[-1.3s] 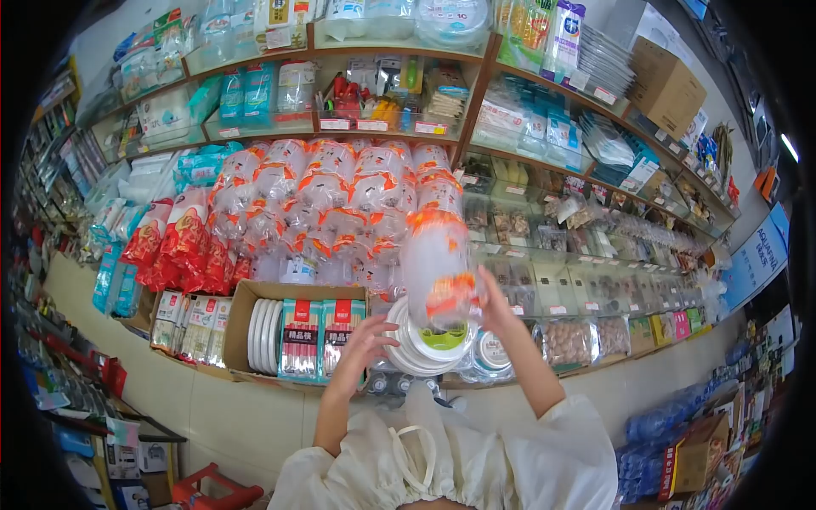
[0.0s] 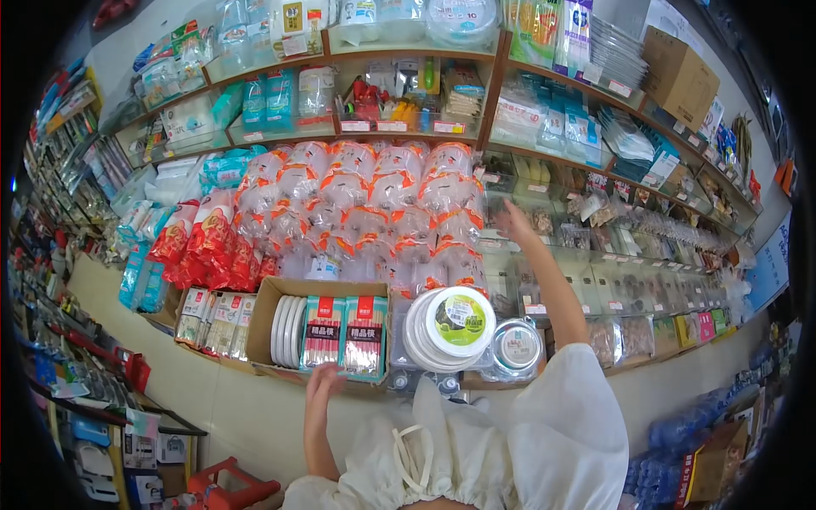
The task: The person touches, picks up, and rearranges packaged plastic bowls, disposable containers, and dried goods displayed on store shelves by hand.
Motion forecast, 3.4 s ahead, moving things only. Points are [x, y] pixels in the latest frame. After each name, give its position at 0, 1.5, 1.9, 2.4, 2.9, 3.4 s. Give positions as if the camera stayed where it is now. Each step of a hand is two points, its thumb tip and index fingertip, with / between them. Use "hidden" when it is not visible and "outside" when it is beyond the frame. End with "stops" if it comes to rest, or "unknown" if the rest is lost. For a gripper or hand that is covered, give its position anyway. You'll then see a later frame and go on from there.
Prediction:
left hand: [332, 374]/[335, 366] [379, 286]/[382, 275] [311, 375]/[309, 367] [294, 418]/[292, 413] [348, 379]/[346, 368] [421, 360]/[432, 349]
right hand: [505, 200]/[504, 203] [550, 345]/[542, 342] [489, 243]/[499, 226] [461, 232]/[472, 204] [522, 303]/[535, 282] [492, 344]/[496, 316]

